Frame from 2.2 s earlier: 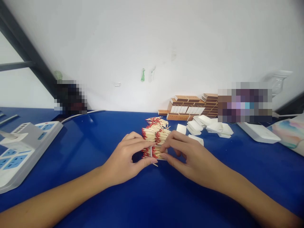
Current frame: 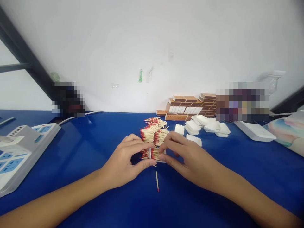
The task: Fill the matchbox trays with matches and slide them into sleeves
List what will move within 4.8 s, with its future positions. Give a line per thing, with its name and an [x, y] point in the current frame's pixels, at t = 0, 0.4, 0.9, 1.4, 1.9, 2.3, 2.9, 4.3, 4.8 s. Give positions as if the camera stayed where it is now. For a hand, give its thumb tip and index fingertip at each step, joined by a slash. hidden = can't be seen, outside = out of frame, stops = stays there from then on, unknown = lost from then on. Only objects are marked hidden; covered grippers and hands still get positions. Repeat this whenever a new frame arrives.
white matchbox tray with matches: [157, 155] [154, 146] [154, 147] [154, 146] [156, 152] stops
red-tipped match: [157, 181] [157, 181] [158, 184] [157, 150] hidden hidden hidden hidden hidden
left hand: [155, 162]/[156, 146] [151, 153]/[150, 140] [152, 153]/[151, 140] [151, 154]/[151, 141] [153, 160]/[155, 145] [154, 162]/[156, 146] [153, 161]/[156, 146] stops
right hand: [163, 155]/[161, 156] [159, 173]/[165, 176] [162, 181]/[163, 186] [166, 149]/[168, 153] [164, 153]/[165, 156] [162, 157]/[164, 159] [163, 156]/[165, 158] stops

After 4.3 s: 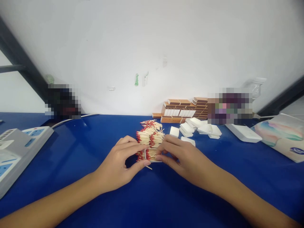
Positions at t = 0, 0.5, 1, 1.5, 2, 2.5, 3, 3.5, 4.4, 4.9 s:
right hand: [159, 156]/[160, 158] [159, 157]/[161, 158] [158, 159]/[158, 161] [160, 157]/[160, 161] [160, 160]/[160, 162] [160, 160]/[159, 162] [157, 163]/[160, 162] [156, 165]/[161, 162] [162, 157]/[162, 162] [161, 160]/[160, 164]

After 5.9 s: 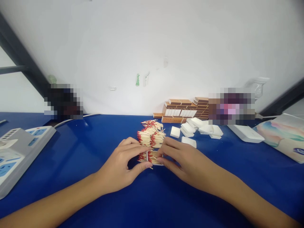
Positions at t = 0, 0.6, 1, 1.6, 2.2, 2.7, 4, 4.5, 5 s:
white matchbox tray with matches: [155, 158] [155, 158] [155, 157] [153, 152] [155, 154] [154, 155] [152, 152] stops
left hand: [150, 164]/[154, 149] [151, 164]/[154, 149] [150, 163]/[153, 148] [148, 158]/[150, 144] [149, 160]/[152, 145] [150, 162]/[153, 147] [150, 160]/[149, 146] stops
right hand: [162, 159]/[161, 162] [161, 158]/[161, 161] [160, 158]/[159, 159] [161, 156]/[159, 154] [158, 162]/[155, 149] [158, 162]/[155, 150] [159, 142]/[159, 142] stops

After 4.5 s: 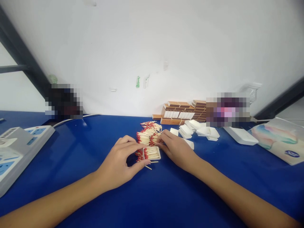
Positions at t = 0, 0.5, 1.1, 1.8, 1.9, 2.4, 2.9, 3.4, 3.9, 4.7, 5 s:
right hand: [158, 142]/[159, 144] [158, 142]/[160, 144] [160, 141]/[158, 143] [161, 142]/[161, 143] [161, 142]/[161, 144] [161, 142]/[161, 144] [163, 140]/[162, 143] [158, 148]/[154, 150] [159, 146]/[160, 147] [160, 146]/[157, 147] [169, 132]/[169, 135]

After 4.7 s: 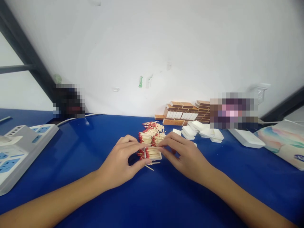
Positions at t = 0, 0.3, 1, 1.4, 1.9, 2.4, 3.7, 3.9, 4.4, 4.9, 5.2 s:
white matchbox tray with matches: [153, 153] [152, 153] [152, 154] [152, 155] [152, 154] [152, 154] [150, 152] [148, 149] [148, 143] stops
orange-brown matchbox sleeve: [203, 102] [203, 102] [203, 102] [203, 102] [203, 102] [203, 102] [202, 103] [204, 100] [166, 140] [160, 147] [165, 139]
left hand: [150, 161]/[151, 147] [149, 159]/[149, 146] [150, 161]/[149, 146] [150, 161]/[150, 147] [150, 161]/[150, 146] [150, 161]/[151, 146] [149, 160]/[148, 145] [148, 157]/[146, 142] [146, 152]/[144, 136] stops
right hand: [162, 148]/[159, 148] [171, 133]/[172, 136] [188, 127]/[189, 129] [181, 130]/[183, 133] [178, 133]/[179, 136] [176, 135]/[177, 138] [193, 103]/[206, 108] [194, 102]/[211, 103] [159, 147]/[165, 142] [160, 143]/[170, 151] [169, 134]/[169, 143]

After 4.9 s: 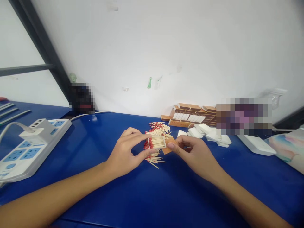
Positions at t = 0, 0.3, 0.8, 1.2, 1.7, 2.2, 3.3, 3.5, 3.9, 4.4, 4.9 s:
white matchbox tray with matches: [157, 142] [157, 143] [158, 143] [158, 143] [162, 155] [154, 113] [158, 116] stops
orange-brown matchbox sleeve: [169, 146] [173, 139] [172, 140] [171, 142] [163, 155] [155, 113] [158, 116] stops
left hand: [154, 151]/[153, 136] [155, 150]/[154, 136] [155, 151]/[154, 136] [156, 152]/[155, 138] [162, 171]/[160, 147] [153, 118]/[152, 113] [139, 132]/[137, 131] [139, 133]/[137, 133] [139, 132]/[138, 131] [142, 137]/[142, 134] [148, 144]/[149, 140]
right hand: [168, 143]/[177, 151] [177, 134]/[176, 143] [174, 137]/[171, 135] [175, 138]/[168, 134] [167, 155]/[159, 139] [190, 127]/[188, 122] [241, 125]/[250, 130] [242, 122]/[251, 128] [242, 120]/[248, 126] [207, 122]/[209, 125] [180, 137]/[181, 136]

